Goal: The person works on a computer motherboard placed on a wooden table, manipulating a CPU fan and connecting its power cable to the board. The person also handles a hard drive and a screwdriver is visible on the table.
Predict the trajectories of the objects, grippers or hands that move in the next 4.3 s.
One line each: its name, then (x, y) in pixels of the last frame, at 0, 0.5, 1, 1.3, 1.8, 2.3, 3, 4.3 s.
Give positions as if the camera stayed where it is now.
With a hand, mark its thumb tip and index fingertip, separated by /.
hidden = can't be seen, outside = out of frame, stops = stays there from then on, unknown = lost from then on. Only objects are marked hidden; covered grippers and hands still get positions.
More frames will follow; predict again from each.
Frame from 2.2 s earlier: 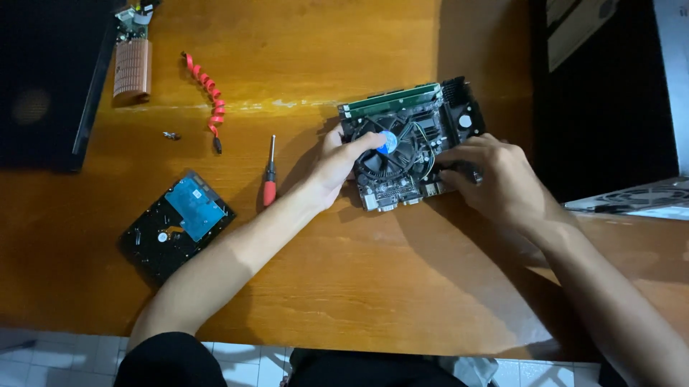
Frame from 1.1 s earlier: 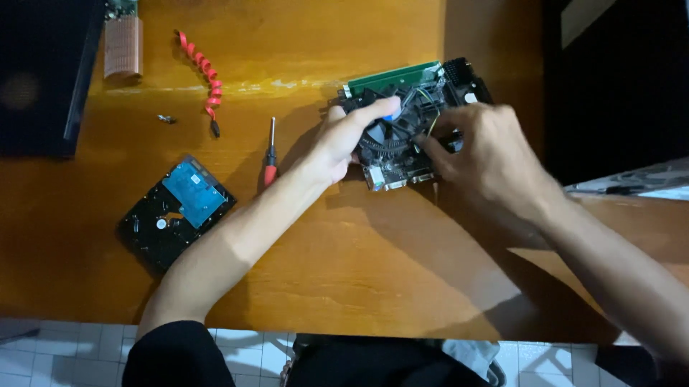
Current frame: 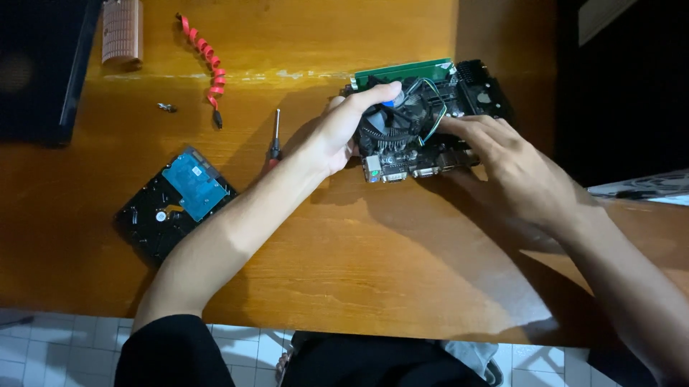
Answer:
motherboard with CPU fan: (428, 121) (432, 117) (424, 117) (425, 118) (428, 119) (436, 104) (434, 113) (426, 118)
left hand: (401, 89)/(403, 102) (401, 89)/(405, 102) (410, 85)/(383, 108) (397, 91)/(385, 111) (392, 84)/(402, 96) (379, 131)/(408, 121) (405, 143)/(402, 134) (403, 139)/(405, 128)
right hand: (440, 180)/(438, 123) (446, 167)/(440, 132) (444, 167)/(432, 134) (438, 163)/(430, 144) (444, 165)/(437, 150) (435, 161)/(452, 96) (434, 136)/(399, 96) (422, 132)/(434, 114)

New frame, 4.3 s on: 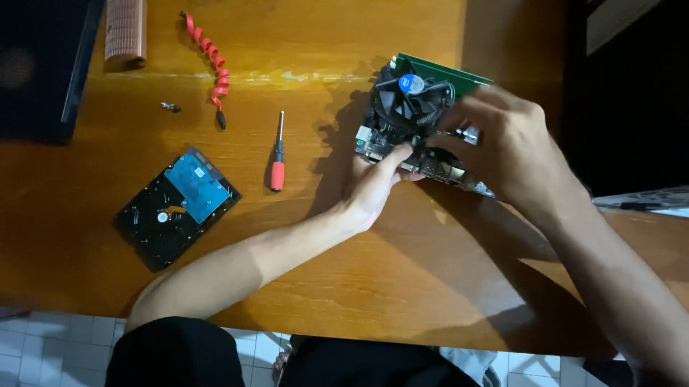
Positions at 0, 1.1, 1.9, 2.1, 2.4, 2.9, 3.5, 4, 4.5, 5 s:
left hand: (410, 147)/(411, 135) (408, 141)/(410, 149) (404, 150)/(378, 183) (402, 141)/(402, 152) (394, 124)/(396, 111) (391, 122)/(394, 111) (394, 123)/(394, 112) (394, 123)/(396, 112) (399, 155)/(384, 176) (399, 157)/(397, 187)
right hand: (430, 142)/(443, 124) (439, 138)/(436, 139) (427, 138)/(424, 142) (417, 146)/(425, 145) (439, 145)/(423, 137) (433, 158)/(437, 139) (427, 136)/(431, 130) (422, 130)/(432, 134) (424, 128)/(432, 133) (422, 125)/(426, 135)

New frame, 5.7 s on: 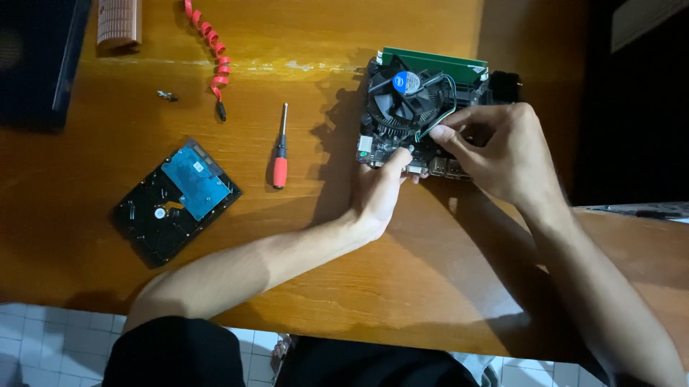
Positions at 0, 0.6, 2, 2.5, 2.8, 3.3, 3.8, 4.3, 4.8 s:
motherboard with CPU fan: (435, 118) (436, 121) (425, 112) (430, 109) (433, 113) (439, 114) (463, 113) stops
left hand: (405, 155)/(410, 152) (407, 162)/(408, 167) (404, 161)/(389, 188) (410, 147)/(409, 161) (392, 117)/(406, 108) (396, 114)/(404, 104) (366, 95)/(423, 123) (408, 98)/(414, 96) (422, 90)/(424, 100)
right hand: (431, 129)/(437, 138) (433, 146)/(437, 149) (429, 149)/(431, 146) (430, 133)/(434, 135) (431, 130)/(438, 125) (445, 132)/(457, 57) (479, 116)/(470, 58) (484, 155)/(475, 130) (464, 143)/(470, 131)

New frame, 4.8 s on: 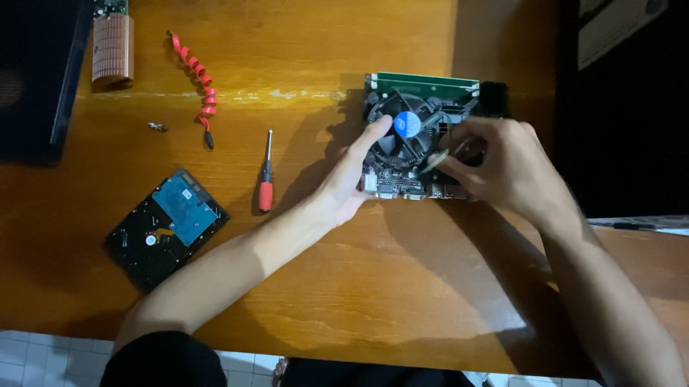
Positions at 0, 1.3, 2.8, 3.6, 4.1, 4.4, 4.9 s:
left hand: (389, 120)/(398, 124) (428, 117)/(406, 128) (405, 134)/(381, 137) (404, 132)/(385, 139) (397, 135)/(367, 133) (399, 137)/(369, 138) (412, 124)/(389, 133)
right hand: (435, 165)/(441, 153) (437, 166)/(451, 153) (434, 176)/(441, 157) (431, 168)/(433, 161) (425, 172)/(432, 167) (418, 176)/(430, 167) (436, 168)/(447, 148)

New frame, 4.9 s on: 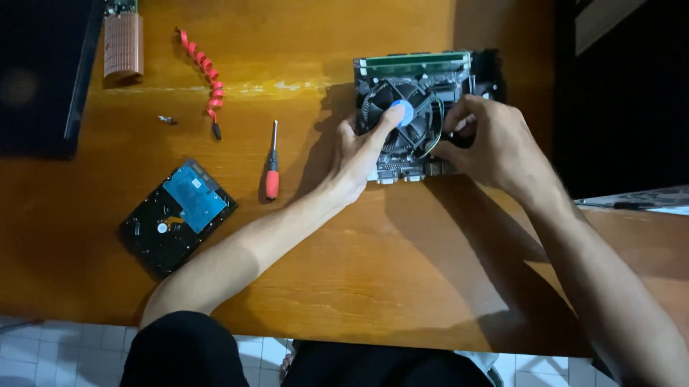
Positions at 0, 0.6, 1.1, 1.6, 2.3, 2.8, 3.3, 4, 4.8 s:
motherboard with CPU fan: (431, 116) (426, 118) (419, 112) (421, 115) (429, 119) (456, 119) (435, 150) (432, 156) (438, 131)
left hand: (413, 105)/(391, 118) (397, 94)/(386, 107) (385, 82)/(387, 95) (387, 89)/(366, 105) (395, 106)/(380, 126) (398, 139)/(402, 101) (389, 108)/(398, 103) (408, 127)/(393, 121) (344, 142)/(387, 142)
right hand: (438, 151)/(448, 130) (435, 125)/(440, 117) (421, 126)/(423, 123) (418, 132)/(428, 126) (426, 155)/(454, 80) (507, 97)/(534, 43) (493, 140)/(523, 117) (497, 94)/(479, 98) (462, 208)/(459, 127)

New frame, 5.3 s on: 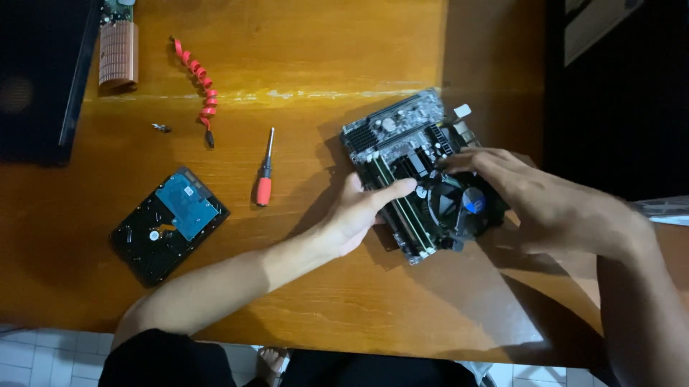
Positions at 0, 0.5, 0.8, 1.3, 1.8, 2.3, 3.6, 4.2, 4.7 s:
left hand: (413, 186)/(373, 179) (406, 184)/(378, 191) (406, 186)/(373, 199) (406, 183)/(385, 196) (405, 184)/(380, 191) (405, 184)/(394, 192) (421, 190)/(408, 194) (416, 181)/(384, 201) (395, 166)/(379, 182)
right hand: (495, 241)/(444, 172) (478, 236)/(443, 159) (494, 220)/(441, 168) (452, 228)/(432, 167) (445, 229)/(431, 164) (446, 235)/(433, 178) (459, 236)/(488, 246) (484, 219)/(515, 244) (411, 186)/(429, 181)

